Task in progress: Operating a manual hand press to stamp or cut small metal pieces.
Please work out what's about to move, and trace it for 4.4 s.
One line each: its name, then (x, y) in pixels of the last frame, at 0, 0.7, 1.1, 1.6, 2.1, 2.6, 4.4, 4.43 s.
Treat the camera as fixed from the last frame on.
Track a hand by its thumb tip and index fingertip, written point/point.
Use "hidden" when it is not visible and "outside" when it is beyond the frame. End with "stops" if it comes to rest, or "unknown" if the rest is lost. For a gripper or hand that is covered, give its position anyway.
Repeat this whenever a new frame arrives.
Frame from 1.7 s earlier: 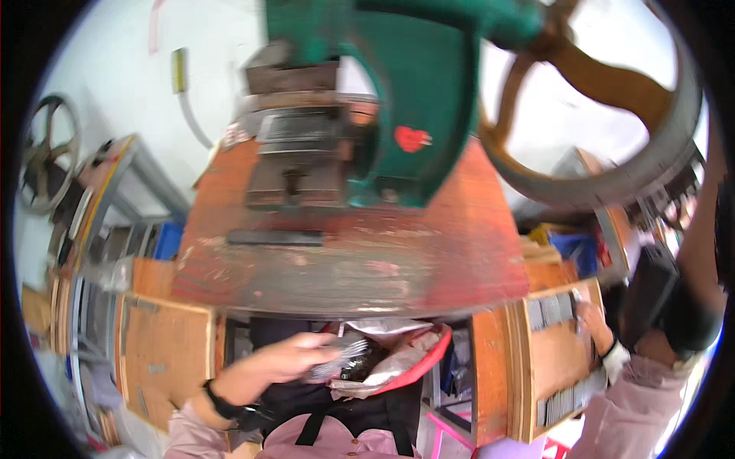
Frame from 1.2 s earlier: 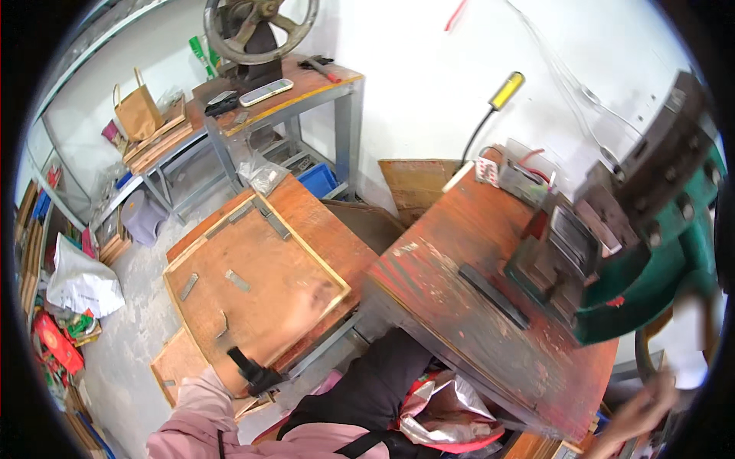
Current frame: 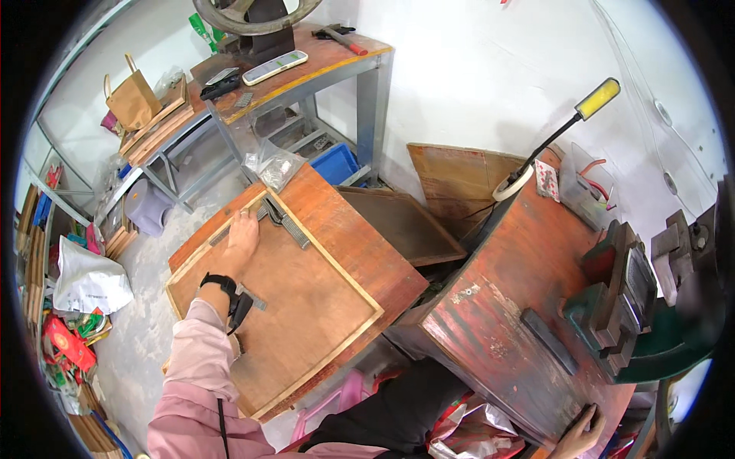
bunch of grey metal strips: hidden (245, 281) (223, 312) (302, 309) (301, 315) stops
single metal strip: (255, 299) (255, 299) (255, 299) (255, 299) (246, 297) (248, 257) hidden hidden
curved metal strip: (237, 353) (237, 353) (237, 353) (237, 353) (237, 353) hidden (235, 371) (235, 371)
left hand: (252, 228)/(252, 216) (239, 285)/(243, 275) (228, 299)/(229, 301) (295, 314)/(298, 300) (293, 301)/(272, 290) (242, 272)/(239, 268) (268, 330)/(260, 312) (260, 331)/(251, 313)

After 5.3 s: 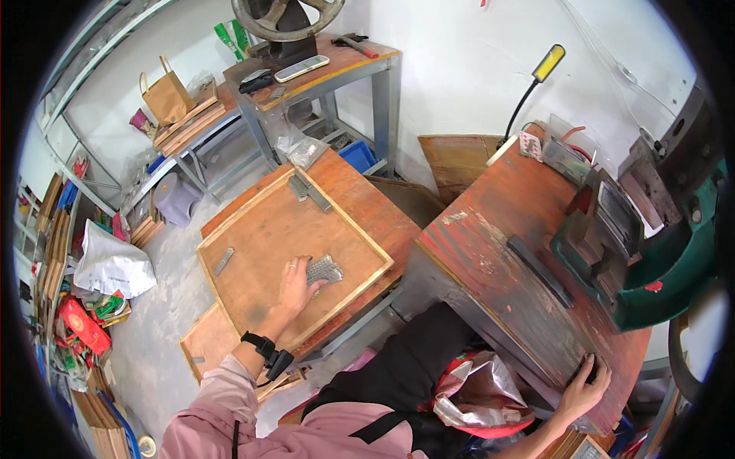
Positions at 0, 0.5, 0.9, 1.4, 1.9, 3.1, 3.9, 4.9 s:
bunch of grey metal strips: (323, 271) (323, 278) (323, 278) (322, 272) (310, 273) (538, 327) (613, 216) (628, 213)
flat black bar: (540, 271) (540, 271) (540, 271) (540, 271) (540, 271) (540, 271) (540, 271) (603, 209)
short grey metal strip: (224, 260) (228, 258) (243, 258) hidden hidden hidden hidden hidden
left hand: (319, 279)/(307, 259) (225, 265)/(219, 258) (240, 256)/(239, 259) (314, 283)/(300, 256) (318, 280)/(311, 269) (534, 345)/(551, 316) (596, 220)/(598, 141) (586, 199)/(585, 172)
right hand: (593, 360)/(596, 357) (597, 359)/(600, 361) (596, 361)/(599, 359) (592, 360)/(594, 359) (583, 359)/(587, 359) (600, 336)/(580, 306) (611, 248)/(647, 235) (575, 333)/(603, 319)

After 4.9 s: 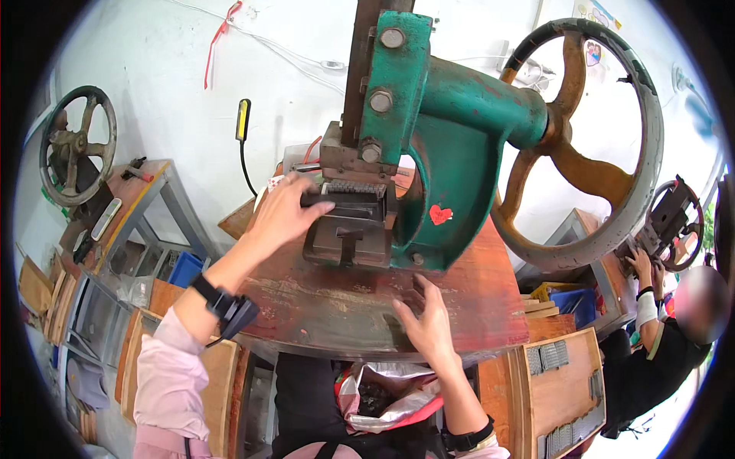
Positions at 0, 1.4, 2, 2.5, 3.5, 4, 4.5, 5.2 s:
bunch of grey metal strips: (356, 190) (356, 190) (356, 190) (356, 190) (356, 190) (376, 202) (313, 337) (379, 401)
flat black bar: (342, 201) (354, 200) (341, 198) (340, 200) (317, 280) stops
yellow-spoked press handwheel: (571, 140) (577, 143) (578, 140) (577, 140) hidden hidden hidden (559, 150)
left hand: (323, 205)/(314, 183) (343, 205)/(333, 189) (345, 199)/(299, 189) (343, 201)/(297, 192) (338, 250)/(340, 225) (367, 210)/(368, 192) (299, 303)/(329, 309) (378, 393)/(383, 390)
right hand: (399, 304)/(420, 274) (590, 43)/(606, 60) (609, 207)/(622, 203) (584, 218)/(596, 221) unknown

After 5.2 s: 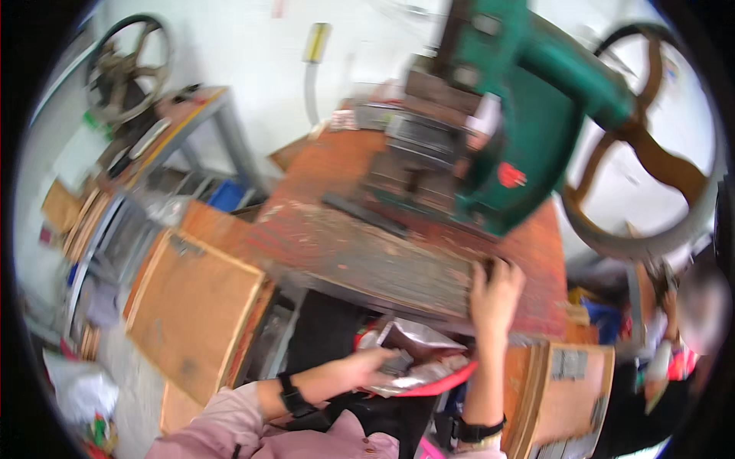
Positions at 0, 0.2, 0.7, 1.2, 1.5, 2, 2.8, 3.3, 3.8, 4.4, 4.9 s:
bunch of grey metal strips: (396, 364) (398, 373) (398, 354) (398, 356) (402, 353) (288, 309) hidden hidden hidden hidden hidden
left hand: (398, 355)/(403, 354) (405, 366)/(408, 370) (392, 368)/(408, 361) (392, 366)/(402, 357) (396, 360)/(400, 352) (292, 309)/(292, 300) (176, 245)/(175, 240) (178, 253)/(181, 240) (178, 255)/(181, 243) (188, 273)/(192, 256) (192, 266)/(197, 247)
right hand: (478, 268)/(494, 261) (483, 266)/(495, 259) (420, 333)/(428, 316) (410, 356)/(414, 347) (420, 361)/(427, 352) (457, 329)/(461, 322) (463, 271)/(473, 276) (464, 272)/(475, 277) (480, 284)/(484, 280) (473, 283)/(479, 279) (466, 282)/(468, 280)

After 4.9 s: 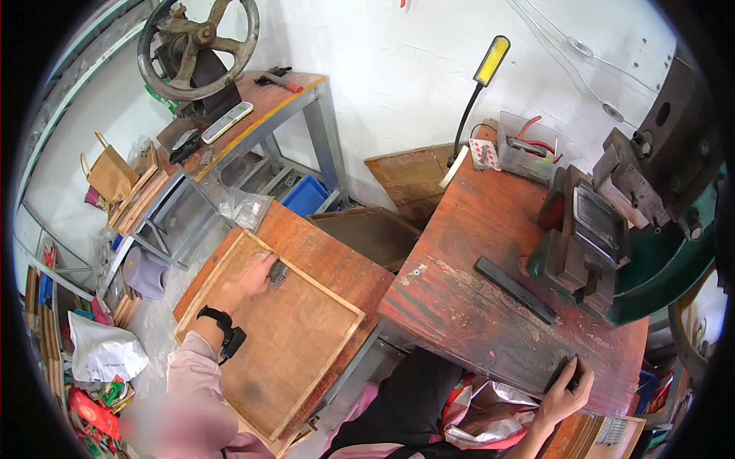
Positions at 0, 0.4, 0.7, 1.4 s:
stack of dark metal strips: (277, 273) (277, 307) (277, 327) (568, 370)
left hand: (267, 277)/(276, 257) (274, 317)/(266, 294) (276, 317)/(271, 307) (533, 366)/(554, 335)
right hand: (576, 363)/(578, 360) (568, 361)/(571, 359) (559, 359)/(565, 358) (543, 371)/(580, 330)

